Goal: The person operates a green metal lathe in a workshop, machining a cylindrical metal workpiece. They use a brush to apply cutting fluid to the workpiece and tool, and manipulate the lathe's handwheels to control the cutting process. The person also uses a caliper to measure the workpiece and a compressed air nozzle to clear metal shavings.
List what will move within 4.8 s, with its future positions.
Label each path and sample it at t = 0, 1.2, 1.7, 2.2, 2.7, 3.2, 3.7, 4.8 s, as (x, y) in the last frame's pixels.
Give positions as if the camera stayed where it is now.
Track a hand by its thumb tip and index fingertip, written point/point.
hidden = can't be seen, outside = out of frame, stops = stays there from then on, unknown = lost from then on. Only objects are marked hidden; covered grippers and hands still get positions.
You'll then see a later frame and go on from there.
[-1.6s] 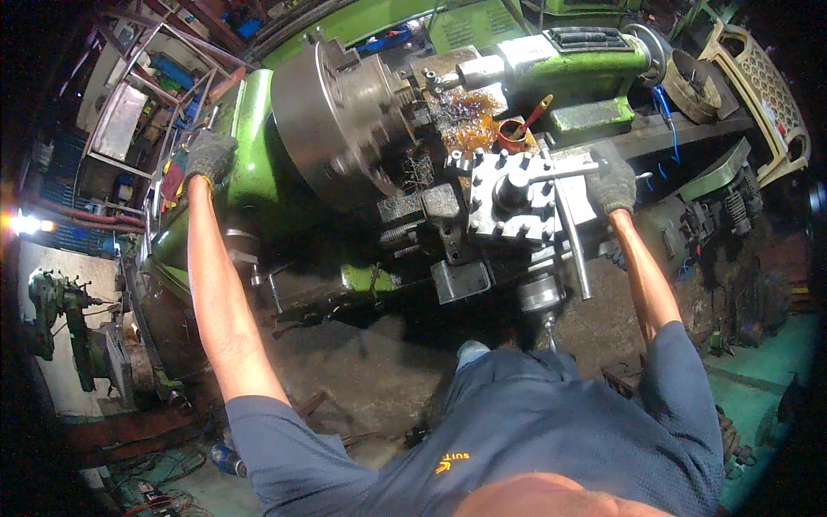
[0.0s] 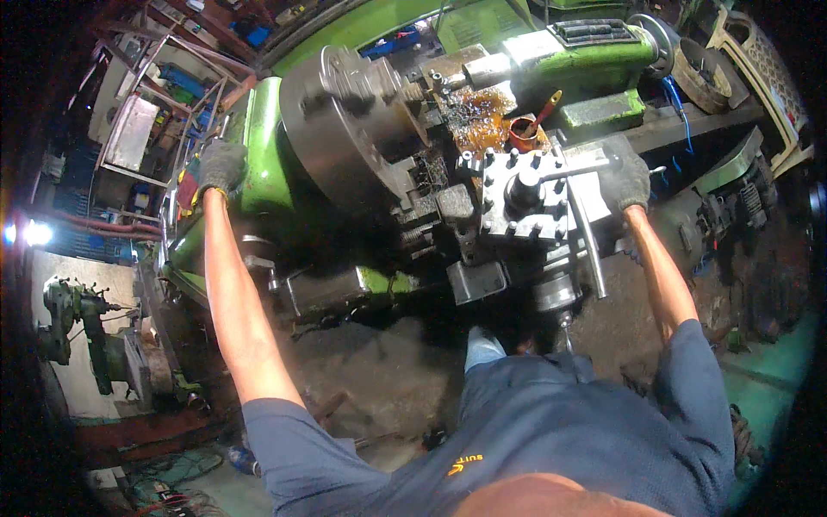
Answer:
left hand: (230, 159)/(235, 156) (401, 298)/(396, 299) (393, 291)/(390, 295) (394, 294)/(393, 294) (395, 292)/(393, 294) (393, 293)/(393, 296) (394, 292)/(394, 295) (410, 318)/(410, 319)

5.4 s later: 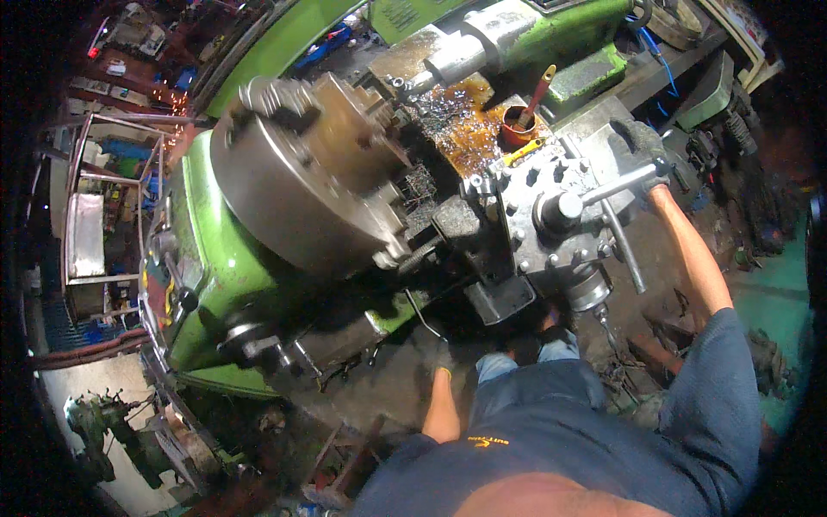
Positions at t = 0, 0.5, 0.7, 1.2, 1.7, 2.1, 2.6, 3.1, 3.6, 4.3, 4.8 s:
left hand: (443, 338)/(439, 340) (256, 296)/(250, 279) (221, 256)/(221, 248) (212, 226)/(214, 228) (212, 227)/(210, 223) (213, 231)/(211, 225) (213, 232)/(212, 231) (213, 232)/(212, 231) (213, 235)/(211, 235) (219, 233)/(218, 235) (219, 233)/(219, 237)
right hand: (618, 138)/(619, 123) (611, 132)/(613, 117) (610, 134)/(613, 118) (612, 135)/(614, 119) (613, 134)/(613, 117) (480, 109)/(487, 106) (408, 110)/(433, 122) (426, 105)/(441, 102) (396, 76)/(396, 71) (420, 85)/(406, 79) (411, 86)/(415, 78)

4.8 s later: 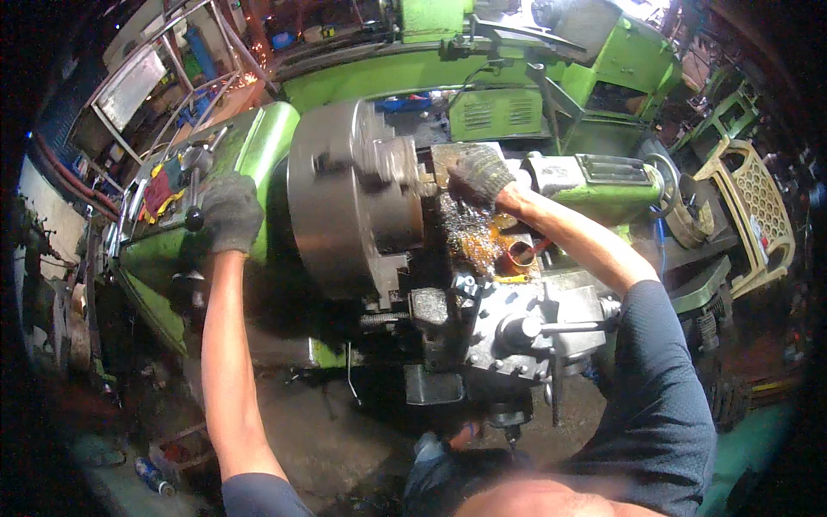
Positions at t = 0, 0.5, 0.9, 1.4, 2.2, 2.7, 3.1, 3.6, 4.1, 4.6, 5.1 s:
right hand: (458, 185)/(464, 181) (567, 235)/(571, 226) (581, 302)/(584, 298) (582, 301)/(585, 296) (583, 299)/(589, 295) stops

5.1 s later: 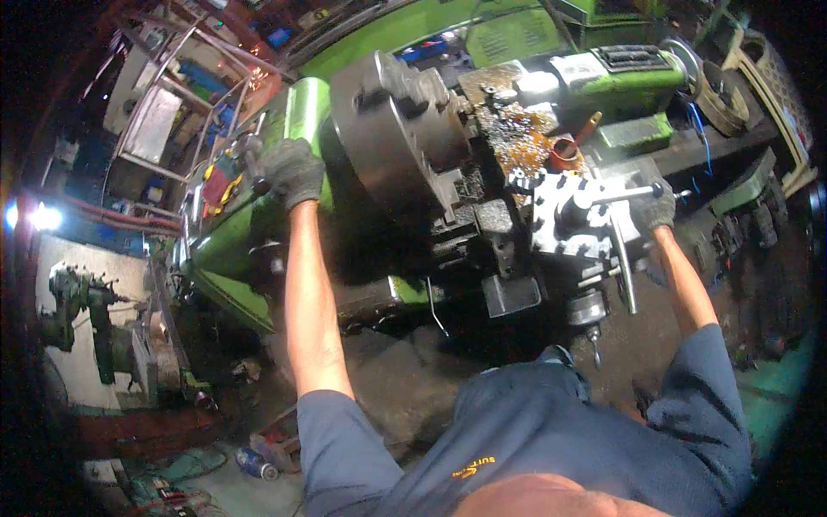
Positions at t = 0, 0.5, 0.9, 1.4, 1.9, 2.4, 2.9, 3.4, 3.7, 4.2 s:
left hand: (305, 149)/(300, 154) (302, 154)/(298, 154) (302, 152)/(298, 153) (303, 151)/(299, 152) (304, 152)/(301, 154) (304, 151)/(301, 154) (285, 155)/(280, 156) (302, 150)/(298, 155) stops

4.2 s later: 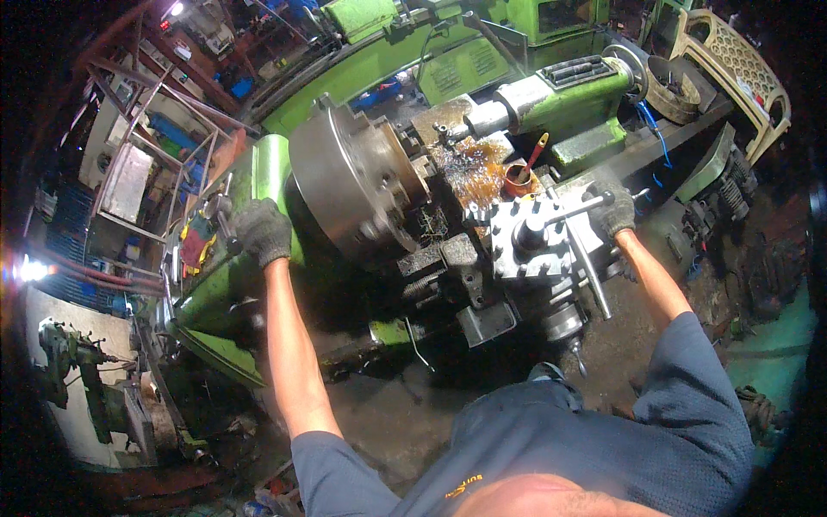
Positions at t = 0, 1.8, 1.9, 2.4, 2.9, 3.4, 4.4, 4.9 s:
left hand: (270, 207)/(266, 212) (273, 208)/(267, 210) (265, 211)/(259, 211) (269, 208)/(264, 213) (275, 227)/(276, 221) (579, 225)/(576, 203) (600, 204)/(594, 200) (607, 209)/(602, 201)
right hand: (591, 198)/(595, 192) (591, 197)/(595, 192) (591, 198)/(594, 191) (593, 201)/(595, 192) (593, 198)/(595, 189) (587, 195)/(594, 192) (640, 78)/(650, 71) (626, 60)/(635, 62)

